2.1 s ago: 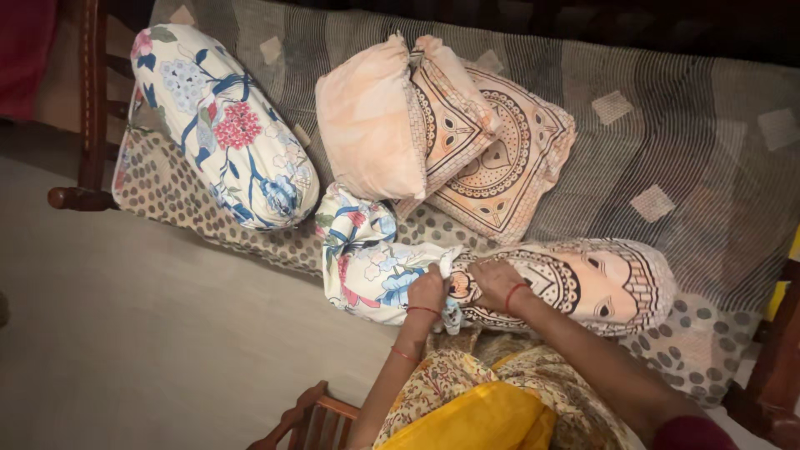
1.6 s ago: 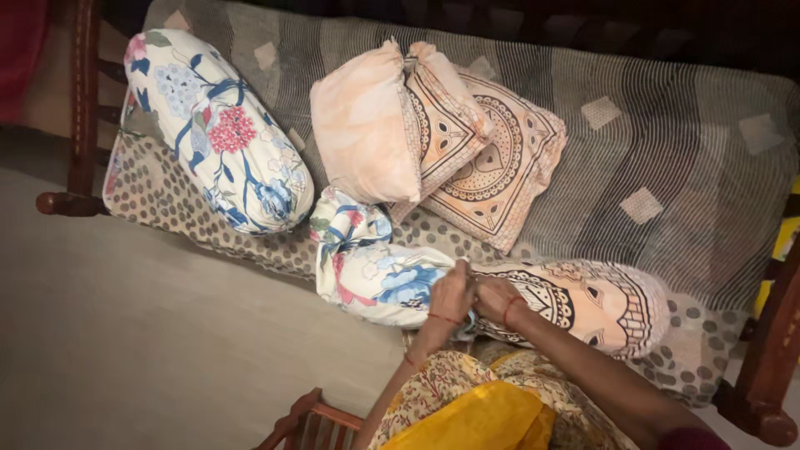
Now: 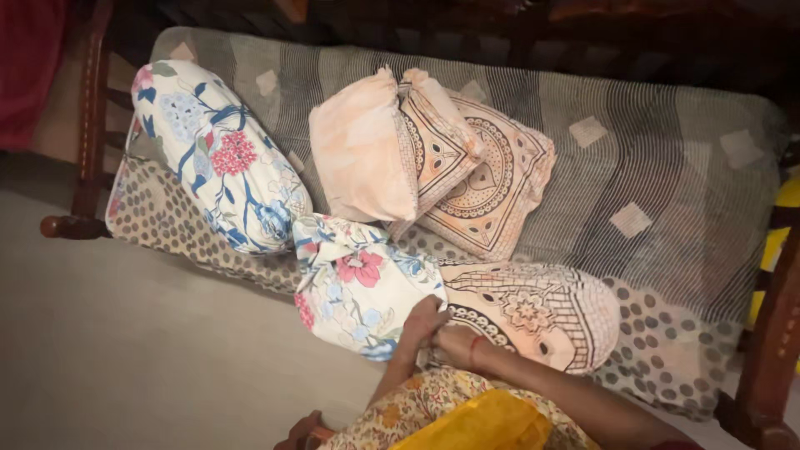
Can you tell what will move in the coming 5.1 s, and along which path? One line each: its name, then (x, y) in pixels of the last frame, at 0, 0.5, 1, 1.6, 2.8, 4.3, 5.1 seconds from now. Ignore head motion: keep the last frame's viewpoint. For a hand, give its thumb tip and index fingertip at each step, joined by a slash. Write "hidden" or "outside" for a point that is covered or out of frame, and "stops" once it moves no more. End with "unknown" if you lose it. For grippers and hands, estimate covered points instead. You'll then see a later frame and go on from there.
white floral bolster cover: (365, 288) (372, 292) (376, 294) (362, 287) (341, 290) (403, 76) (360, 139)
peach bolster with black patterns: (519, 312) (515, 334) (525, 343) (544, 324) (595, 280) (531, 250) (466, 250)
left hand: (452, 311)/(441, 307) (448, 298)/(436, 296) (450, 277)/(437, 268) (434, 277)/(435, 266) (498, 279)/(506, 247) (409, 227)/(405, 209) (353, 269)/(348, 247)
right hand: (435, 349)/(438, 348) (470, 267)/(474, 262) (460, 284)/(475, 273) (444, 295)/(444, 295) (478, 237)/(468, 228) (508, 97)/(499, 70) (515, 80)/(507, 86)

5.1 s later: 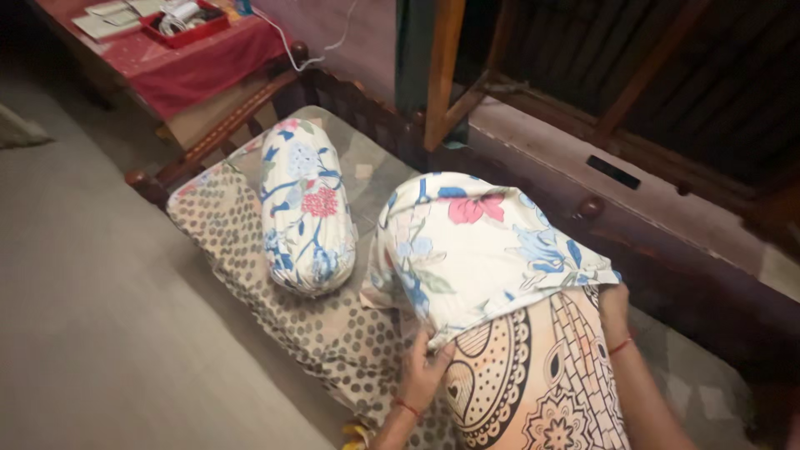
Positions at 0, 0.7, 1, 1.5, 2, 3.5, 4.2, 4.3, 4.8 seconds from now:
white floral bolster cover: (481, 250) (435, 232) (440, 231) (468, 223) (484, 202) (435, 220) (427, 224) (418, 224) (409, 231)
peach bolster with black patterns: (531, 375) (469, 340) (466, 339) (489, 363) (511, 346) (515, 310) (495, 349) (490, 345) (455, 365)
left hand: (451, 342)/(444, 324) (400, 297)/(393, 297) (422, 297)/(416, 292) (480, 313)/(479, 302) (503, 260)/(503, 260) (459, 286)/(447, 267) (474, 279)/(471, 255) (473, 279)/(474, 257) (469, 293)/(472, 292)
right hand: (605, 266)/(594, 267) (502, 282)/(499, 287) (511, 294)/(521, 284) (488, 315)/(505, 297) (527, 284)/(534, 279) (480, 305)/(478, 303) (489, 293)/(505, 279) (477, 297)/(493, 279) (455, 308)/(458, 305)

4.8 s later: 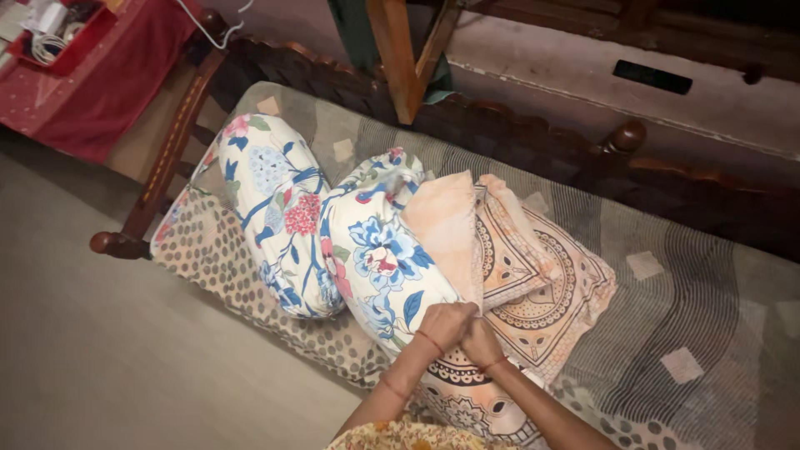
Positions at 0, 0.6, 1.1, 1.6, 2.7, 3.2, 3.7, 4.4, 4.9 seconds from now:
white floral bolster cover: (381, 256) (406, 208) (422, 225) (439, 219) (386, 224) (381, 242) (394, 246) (400, 245) (404, 252)
peach bolster with black patterns: (469, 394) (487, 400) (493, 366) (490, 354) (523, 285) (521, 306) (525, 309) (502, 312) (508, 305)
left hand: (467, 315)/(470, 312) (517, 341)/(514, 344) (433, 319)/(410, 292) (407, 304)/(408, 294) (439, 335)/(431, 328) (442, 281)/(432, 272) (466, 294)/(466, 290) (380, 265)/(355, 258) (339, 271)/(348, 270)
right hand: (456, 327)/(459, 319) (444, 325)/(444, 319) (467, 253)/(462, 248) (527, 236)/(520, 225) (406, 303)/(396, 292) (436, 334)/(433, 333) (445, 318)/(448, 315) (428, 270)/(427, 263) (519, 210)/(517, 205)

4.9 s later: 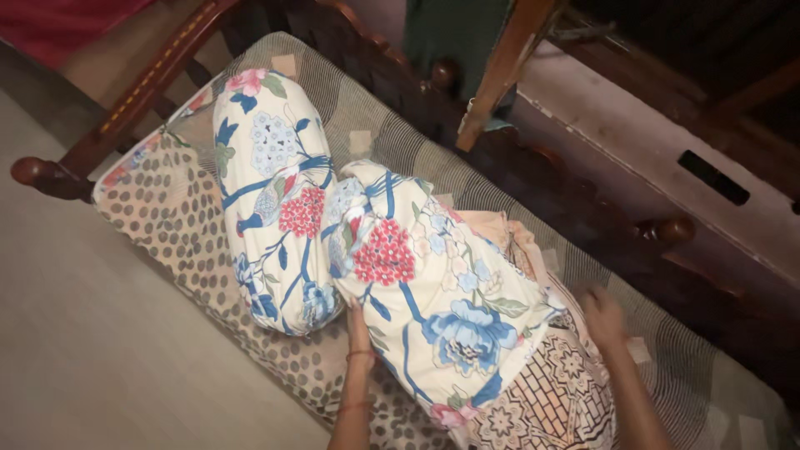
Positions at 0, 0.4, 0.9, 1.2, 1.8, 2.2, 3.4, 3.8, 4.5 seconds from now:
white floral bolster cover: (431, 294) (440, 298) (584, 370) outside outside outside outside outside (585, 449)
peach bolster with black patterns: (544, 394) (530, 427) hidden hidden hidden hidden hidden outside outside
left hand: (353, 301)/(359, 295) (376, 299)/(364, 283) (426, 383)/(434, 365) outside outside outside outside outside outside
right hand: (584, 291)/(579, 282) (520, 305)/(523, 289) (651, 401)/(642, 367) outside outside outside outside/(702, 444) outside/(679, 442) outside

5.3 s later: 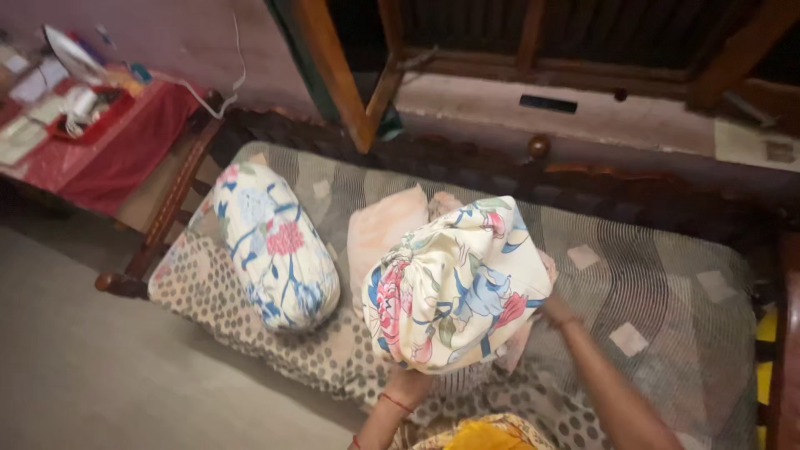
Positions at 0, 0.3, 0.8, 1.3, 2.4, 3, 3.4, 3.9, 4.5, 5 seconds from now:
white floral bolster cover: (456, 288) (471, 342) (484, 394) (475, 377) (445, 303) (458, 286) (444, 267) (433, 290) (419, 319) (423, 344)
peach bolster with black patterns: (462, 378) hidden hidden hidden hidden (444, 378) (428, 372) (424, 386) hidden hidden
left hand: (433, 362)/(436, 340) (435, 414)/(440, 386) (397, 352)/(386, 349) (399, 334)/(395, 333) (385, 296)/(381, 267) (397, 269)/(398, 249) (390, 272)/(381, 239) (361, 252)/(353, 256) (351, 303)/(355, 299) (365, 305)/(367, 297)
right hand: (515, 291)/(519, 286) (505, 278)/(493, 262) (483, 314)/(485, 308) (477, 303)/(482, 300) (506, 312)/(509, 305) (521, 297)/(529, 271) (481, 308)/(480, 281) (469, 342)/(464, 332) (473, 254)/(476, 251) (456, 288)/(459, 284)

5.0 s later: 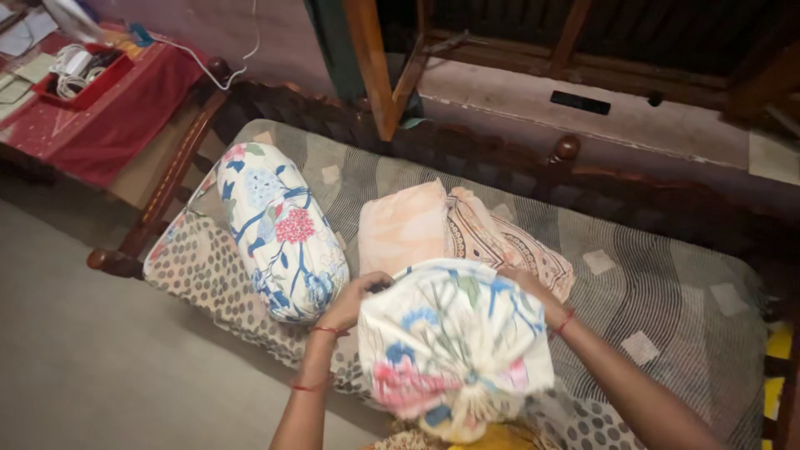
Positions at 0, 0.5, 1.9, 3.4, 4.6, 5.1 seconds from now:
white floral bolster cover: (452, 344) (442, 354) (433, 292) (424, 258) (433, 299) (423, 337)
left hand: (393, 299)/(394, 291) (387, 299)/(382, 294) (358, 254)/(355, 250) (364, 287)/(354, 282) (379, 321)/(377, 308) (356, 315)/(375, 312)
right hand: (489, 287)/(491, 282) (496, 304)/(498, 294) (523, 267)/(519, 254) (472, 305)/(467, 294) (531, 250)/(530, 249) (488, 305)/(489, 297)

